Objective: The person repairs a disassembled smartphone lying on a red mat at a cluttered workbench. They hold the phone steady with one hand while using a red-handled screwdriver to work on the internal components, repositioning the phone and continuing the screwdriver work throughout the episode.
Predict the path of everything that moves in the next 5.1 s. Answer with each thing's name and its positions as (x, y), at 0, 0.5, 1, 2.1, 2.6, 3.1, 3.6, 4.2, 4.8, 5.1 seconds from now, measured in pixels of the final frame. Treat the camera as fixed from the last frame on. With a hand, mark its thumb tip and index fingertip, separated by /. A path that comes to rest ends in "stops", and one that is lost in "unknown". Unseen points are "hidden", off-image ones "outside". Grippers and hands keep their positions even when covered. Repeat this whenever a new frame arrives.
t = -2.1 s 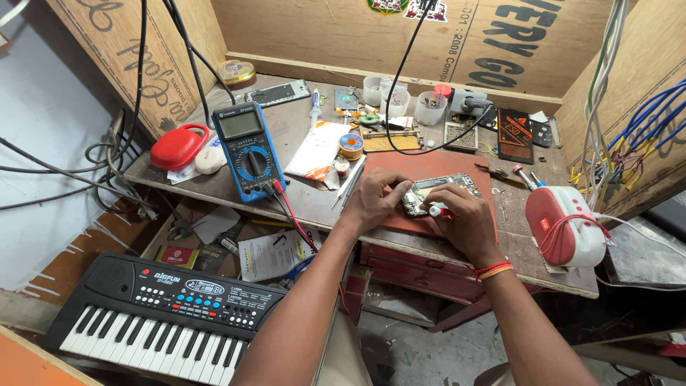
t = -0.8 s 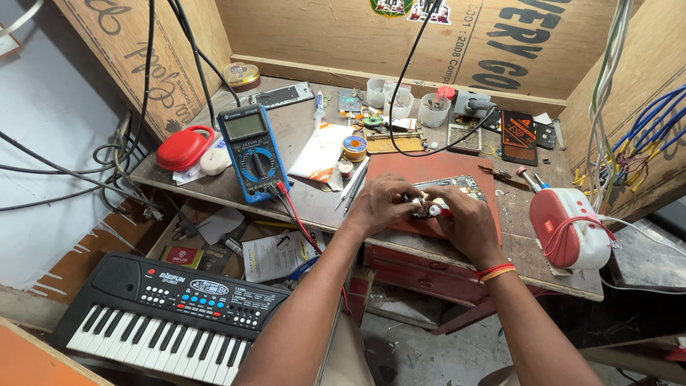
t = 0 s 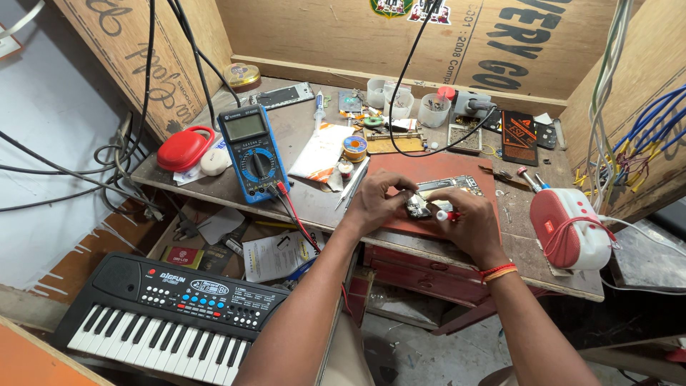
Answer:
red-handled screwdriver: (447, 216) (444, 213) (438, 218) (438, 216) (455, 204) stops
left hand: (411, 194)/(414, 190) (408, 189)/(415, 185) (406, 196)/(407, 196) (402, 202)/(402, 188) (415, 212)/(405, 194) (413, 209)/(404, 196) stops
right hand: (437, 210)/(431, 196) (431, 211)/(430, 201) (425, 218)/(420, 210) (420, 217)/(423, 205) (445, 197)/(443, 189) (444, 196)/(442, 189) (444, 194)/(443, 188) stops

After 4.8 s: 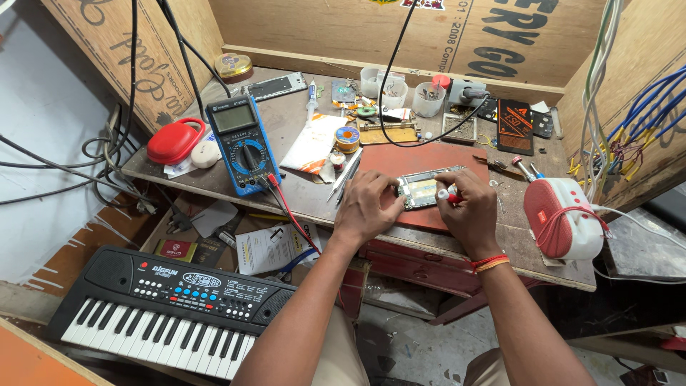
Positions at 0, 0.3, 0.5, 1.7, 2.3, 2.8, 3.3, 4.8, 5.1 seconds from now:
left hand: (403, 201)/(394, 187) (403, 200)/(394, 188) (402, 200)/(394, 188) (402, 202)/(394, 190) (402, 202)/(394, 191) (400, 200)/(393, 188) (391, 198)/(385, 199) (396, 197)/(398, 192) (396, 197)/(399, 190)

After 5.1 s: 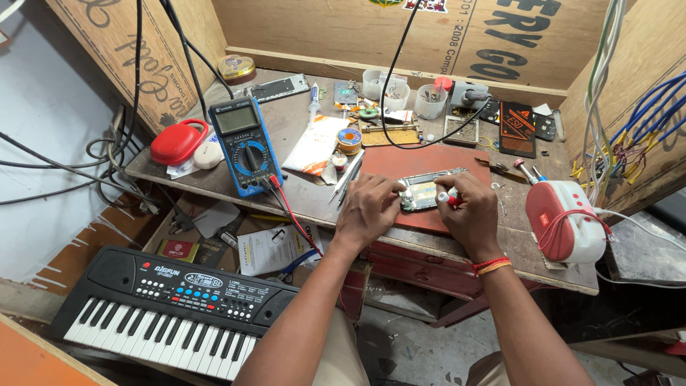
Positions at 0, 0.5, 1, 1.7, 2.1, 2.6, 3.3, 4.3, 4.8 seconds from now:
red-handled screwdriver: (449, 198) (449, 199) (448, 198) (449, 198) (481, 197) (442, 205) (426, 186) (409, 179) (417, 178)
left hand: (397, 199)/(400, 192) (399, 200)/(400, 191) (409, 212)/(396, 191) (405, 214)/(396, 189) stops
right hand: (440, 188)/(439, 183) (439, 189)/(439, 184) (439, 188)/(438, 183) (442, 187)/(439, 181) (469, 177)/(461, 172) (426, 194)/(429, 189) (417, 201)/(427, 199) (414, 201)/(426, 187) (420, 201)/(434, 194)

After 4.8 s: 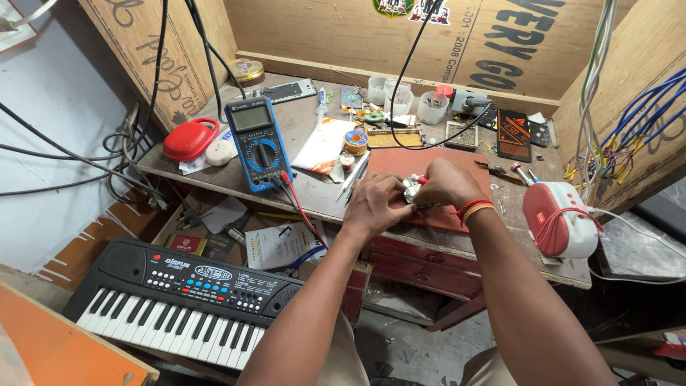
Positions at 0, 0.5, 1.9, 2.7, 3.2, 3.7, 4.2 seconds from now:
disassembled smartphone: (423, 189) (423, 188) (425, 186) (436, 184) stops
red-handled screwdriver: (420, 180) (415, 184) (433, 184) (442, 194) stops

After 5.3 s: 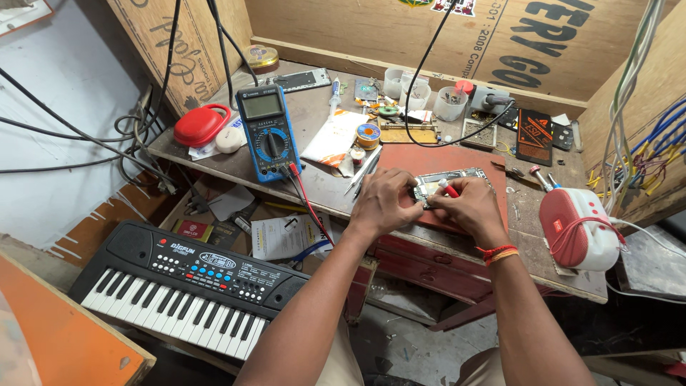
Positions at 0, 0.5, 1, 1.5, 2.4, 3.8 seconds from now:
red-handled screwdriver: (450, 190) (451, 189) (454, 186) (451, 191) (499, 201) (465, 196)
right hand: (432, 198)/(437, 204) (429, 199)/(438, 205) (433, 198)/(442, 203) (438, 194)/(446, 202) (531, 189)/(494, 195) (443, 193)/(446, 199)

